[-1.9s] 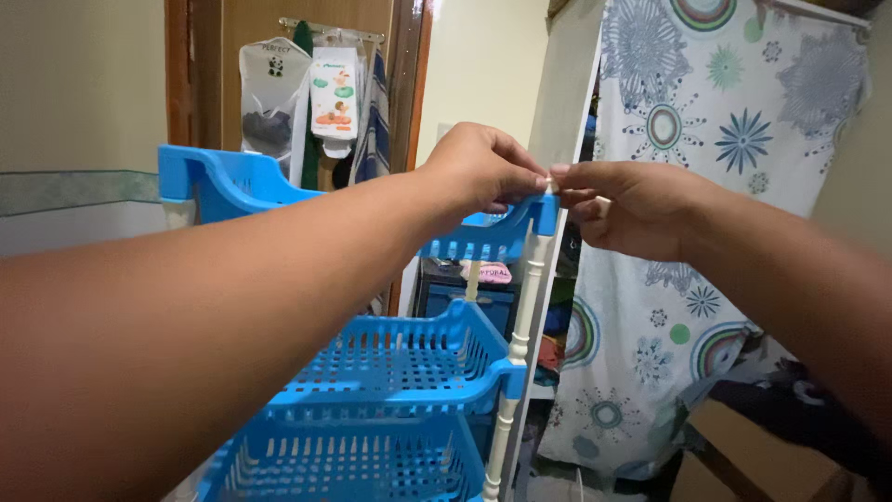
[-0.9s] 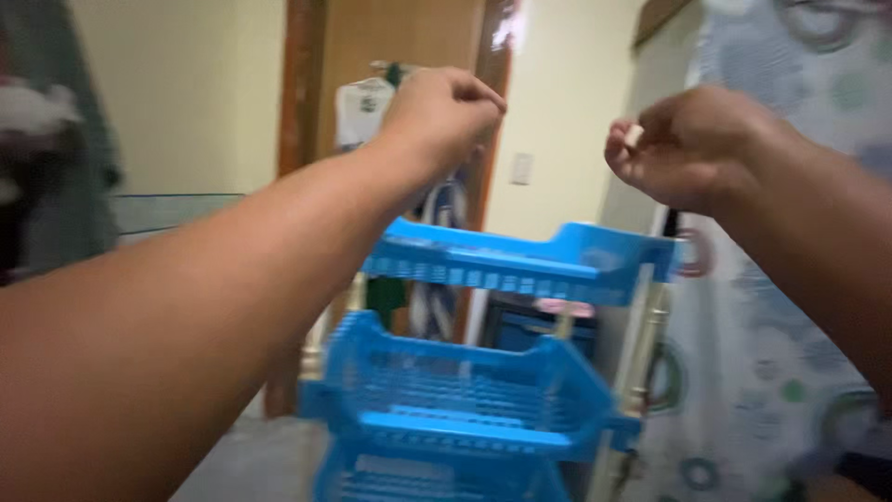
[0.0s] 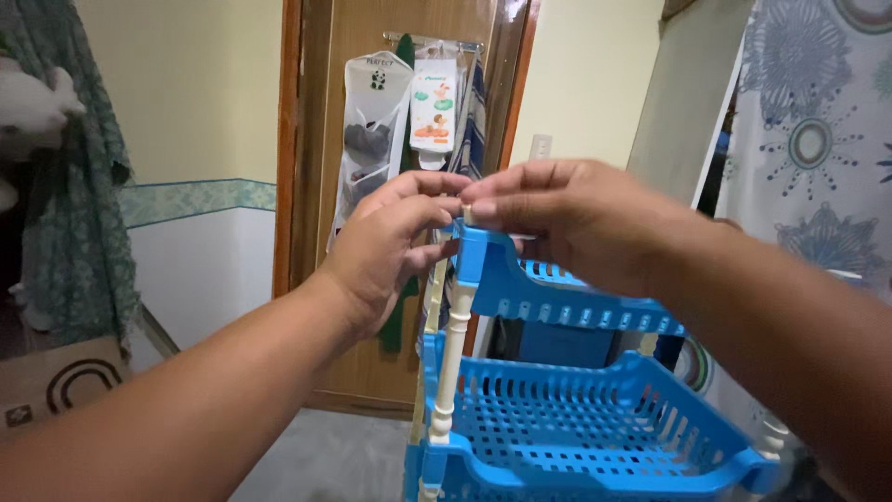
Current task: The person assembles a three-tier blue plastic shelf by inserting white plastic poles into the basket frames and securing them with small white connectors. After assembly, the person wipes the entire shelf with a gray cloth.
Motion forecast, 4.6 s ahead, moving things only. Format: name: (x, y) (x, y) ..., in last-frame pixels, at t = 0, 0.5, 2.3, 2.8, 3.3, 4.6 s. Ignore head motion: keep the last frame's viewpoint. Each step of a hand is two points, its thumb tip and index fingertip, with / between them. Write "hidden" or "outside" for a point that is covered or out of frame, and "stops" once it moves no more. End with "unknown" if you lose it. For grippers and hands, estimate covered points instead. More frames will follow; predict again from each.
left hand: (446, 205)/(465, 186) (448, 201)/(455, 206) (341, 449)/(339, 436) unknown
right hand: (491, 194)/(477, 195) (489, 206)/(477, 219) (412, 191)/(409, 194) (412, 202)/(410, 209) (414, 199)/(412, 208) (688, 92)/(672, 91)

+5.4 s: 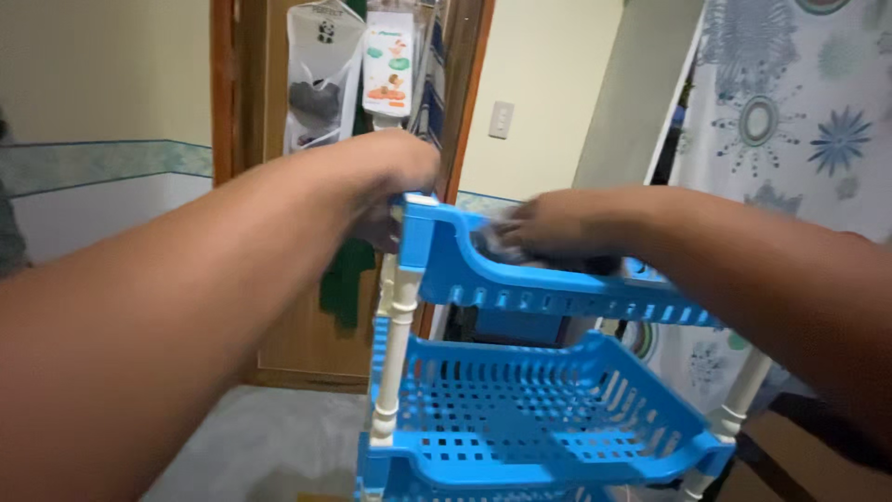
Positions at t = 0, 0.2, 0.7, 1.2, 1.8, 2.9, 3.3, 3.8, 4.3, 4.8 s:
gray cloth: (537, 251) (576, 249) (586, 254) (624, 260) (631, 249) (607, 238) (532, 245) (525, 201) (619, 164) (526, 427)
left hand: (447, 186)/(448, 189) (444, 183)/(445, 185) (449, 180)/(450, 185) (452, 177)/(453, 181) (458, 177)/(459, 182) (464, 176)/(466, 183) (463, 178)/(466, 186) (454, 179)/(456, 186) (465, 179)/(465, 196) (485, 185)/(480, 201)
right hand: (503, 247)/(505, 230) (517, 251)/(538, 251) (562, 277)/(561, 265) (570, 256)/(598, 262) (596, 252)/(616, 252) (585, 227)/(603, 238) (494, 222)/(492, 232) (507, 244)/(511, 226) (614, 162)/(606, 156) (483, 371)/(486, 370)

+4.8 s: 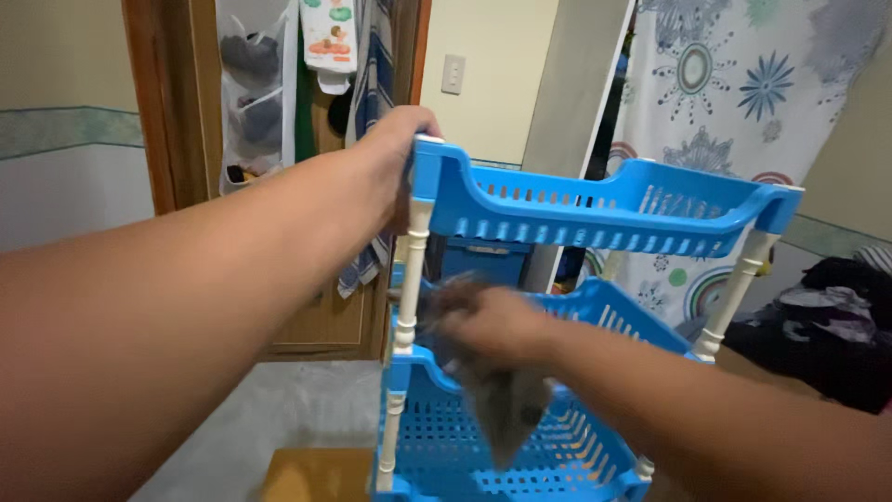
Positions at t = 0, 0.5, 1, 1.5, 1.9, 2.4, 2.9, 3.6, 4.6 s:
gray cloth: (495, 376) (506, 387) (575, 328) (509, 335) (511, 393) (507, 394) (535, 386) (541, 347) (634, 390)
left hand: (439, 140)/(435, 157) (441, 148)/(429, 158) (394, 161)/(442, 196) (401, 241)/(417, 300) (414, 245)/(434, 307) (433, 265)/(438, 306) (437, 255)/(461, 322) (473, 260)/(481, 302) (453, 251)/(462, 295)
right hand: (450, 329)/(453, 327) (452, 353)/(445, 340) (583, 344)/(577, 317) (484, 350)/(462, 333) (469, 361)/(449, 351) (482, 369)/(459, 342) (520, 364)/(476, 345) (554, 304)/(548, 297) (631, 409)/(636, 354)

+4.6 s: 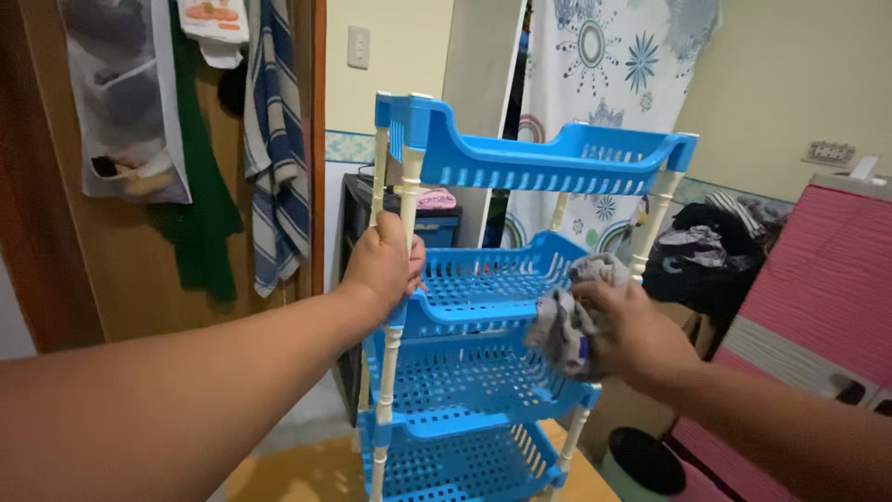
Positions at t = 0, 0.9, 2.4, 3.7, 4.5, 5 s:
gray cloth: (574, 321) (556, 445) (541, 409) (506, 462) (507, 419) (440, 416)
left hand: (393, 213)/(407, 257) (363, 211)/(376, 258) (359, 228)/(381, 258) (408, 304)/(384, 282) (397, 392)/(394, 393) (378, 398)/(378, 386)
right hand: (574, 338)/(573, 289) (480, 392)/(479, 384) (558, 362)/(537, 368) (484, 406)/(496, 409) (490, 418)/(507, 406) (430, 423)/(415, 407)

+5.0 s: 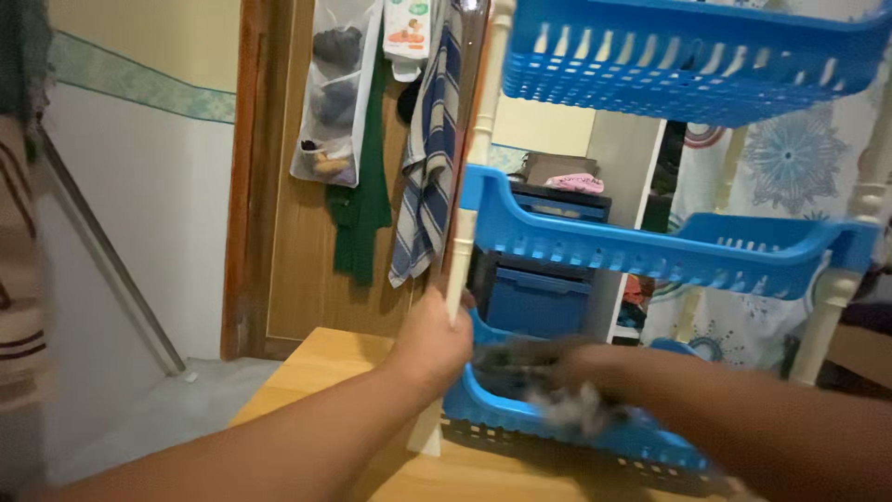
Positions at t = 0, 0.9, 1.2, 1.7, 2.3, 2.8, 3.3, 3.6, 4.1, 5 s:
gray cloth: (544, 383) (604, 365) (511, 365) (711, 449) (661, 187) (470, 341) (516, 17) (504, 301) (588, 328) (587, 332)
left hand: (462, 305)/(466, 297) (467, 327)/(450, 310) (498, 317)/(457, 311) (468, 319)/(456, 311) (464, 281)/(444, 288) (467, 294)/(477, 278) (470, 286)/(463, 290) (456, 266)/(473, 275) (428, 133)/(440, 154) (489, 47)/(489, 82)
right hand: (529, 385)/(511, 368) (578, 357)/(589, 359) (481, 323)/(473, 351) (662, 424)/(668, 422) (604, 86)/(612, 125) (457, 266)/(419, 212) (447, 125)/(443, 102) (469, 208)/(471, 164) (537, 248)/(513, 224) (534, 252)/(508, 224)

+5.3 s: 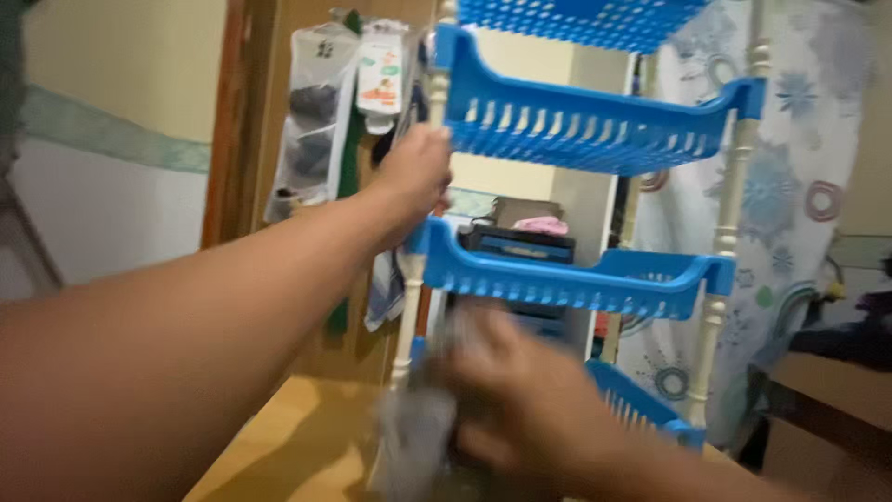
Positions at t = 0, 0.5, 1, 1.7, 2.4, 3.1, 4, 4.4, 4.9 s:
blue plastic tiered shelf: (578, 223) (553, 230) (563, 222) (560, 231) (561, 225) (567, 222) (569, 229) stops
gray cloth: (425, 418) (473, 475) (473, 475) (473, 475) (473, 475) (473, 475) (430, 464) (565, 383) (511, 381)
left hand: (443, 134)/(447, 158) (424, 39)/(424, 54) (441, 45)/(445, 52) (423, 147)/(424, 171) (443, 294)/(422, 317) (427, 331)/(400, 339) (436, 359)/(429, 367) (441, 374)/(436, 382) (453, 377)/(428, 409)
right hand: (477, 419)/(434, 366) (657, 106)/(646, 101) (742, 48)/(711, 80) (688, 164)/(690, 193) (670, 277)/(665, 300) (667, 334)/(670, 340) (451, 497)/(451, 446) (550, 350)/(563, 347) (528, 373)/(528, 369)

